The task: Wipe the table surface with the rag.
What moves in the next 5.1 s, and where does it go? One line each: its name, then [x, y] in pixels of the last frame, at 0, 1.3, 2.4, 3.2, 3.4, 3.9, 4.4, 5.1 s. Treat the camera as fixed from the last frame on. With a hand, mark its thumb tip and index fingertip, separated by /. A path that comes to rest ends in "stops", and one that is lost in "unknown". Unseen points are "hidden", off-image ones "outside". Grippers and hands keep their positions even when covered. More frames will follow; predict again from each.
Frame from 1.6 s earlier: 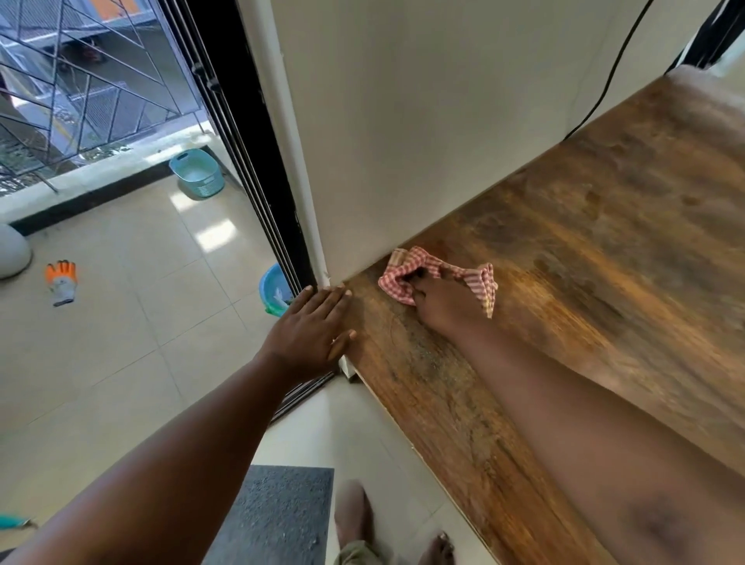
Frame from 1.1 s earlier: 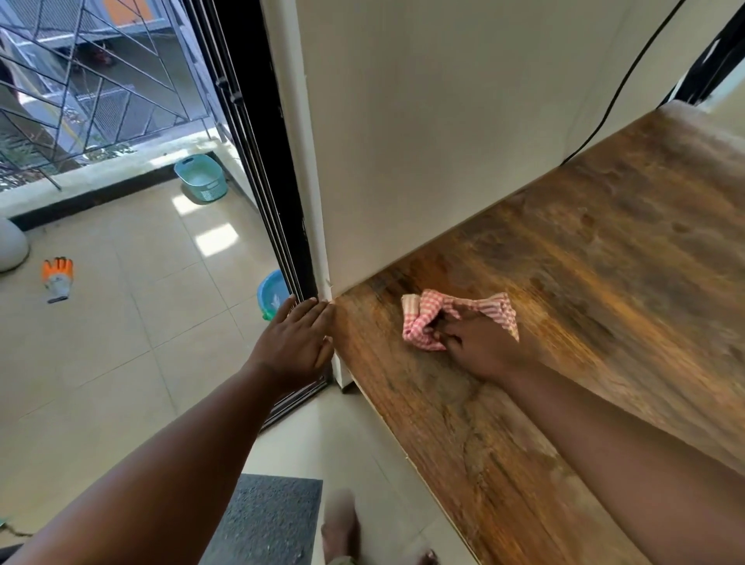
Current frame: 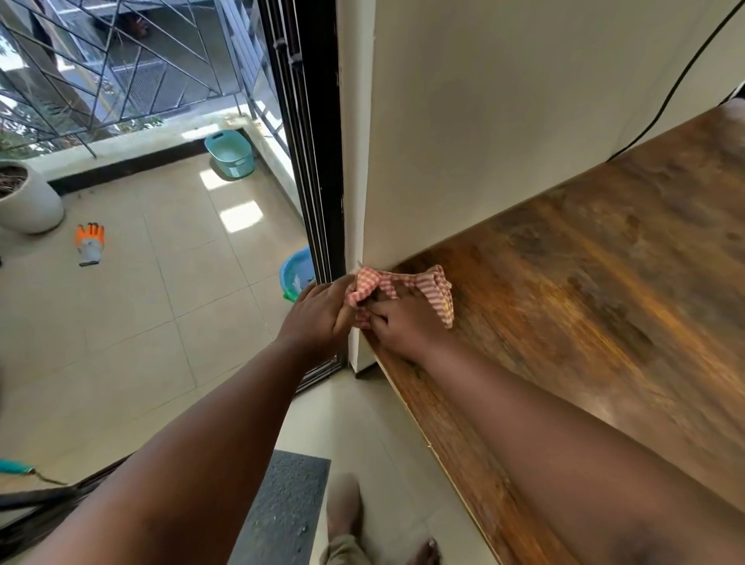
red and white checkered rag: [402, 291] [412, 343] [455, 348] [497, 429] [540, 484] [535, 481] [606, 491] [625, 488]
left hand: [355, 298]/[355, 279] [325, 270]/[377, 298] [330, 297]/[391, 312] [381, 325]/[417, 327] [381, 327]/[412, 331] [435, 364]/[403, 370] [447, 413]/[412, 401] [523, 454]/[441, 403]
right hand: [366, 310]/[357, 301] [394, 369]/[379, 352] [434, 368]/[420, 354] [484, 461]/[461, 439] [535, 528]/[507, 501] [518, 512]/[494, 483] [576, 510]/[554, 481] [610, 519]/[581, 493]

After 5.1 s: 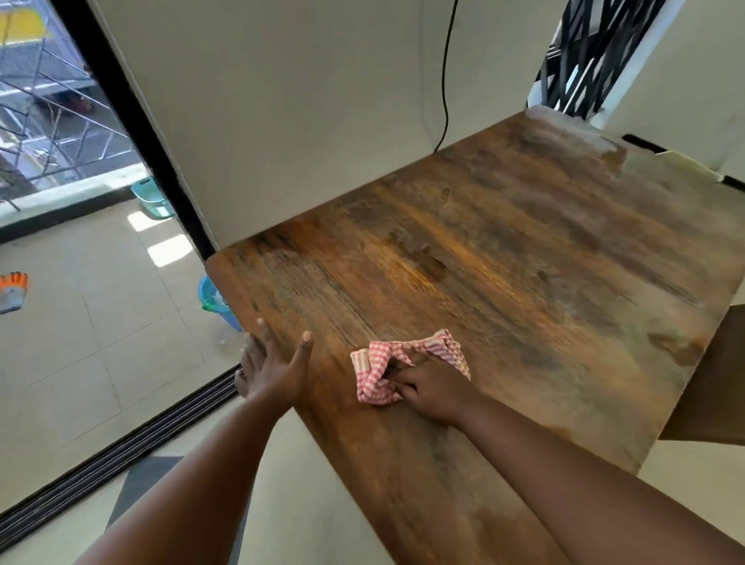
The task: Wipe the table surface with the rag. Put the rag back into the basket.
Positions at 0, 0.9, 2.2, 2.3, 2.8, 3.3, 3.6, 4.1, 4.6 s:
red and white checkered rag: [405, 360] [423, 415] outside outside outside outside outside outside outside
left hand: [308, 335]/[260, 318] [397, 400]/[347, 361] outside outside outside outside outside outside outside
right hand: [391, 382]/[379, 373] [409, 450]/[391, 431] outside outside outside outside outside outside outside

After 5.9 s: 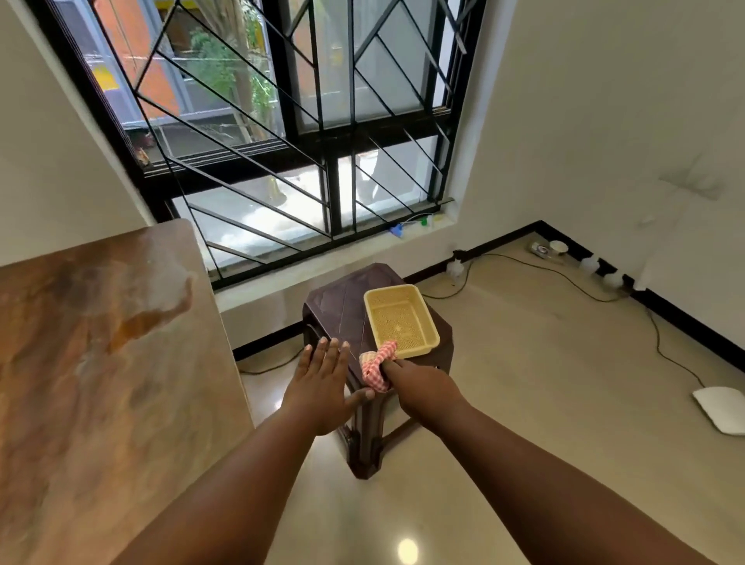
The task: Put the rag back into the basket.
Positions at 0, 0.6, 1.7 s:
red and white checkered rag: [377, 366] [382, 302] [388, 306]
left hand: [369, 386]/[342, 338] [359, 315]/[338, 286] [369, 315]/[350, 298]
right hand: [394, 380]/[381, 359] [397, 314]/[387, 306] [389, 308]/[388, 304]

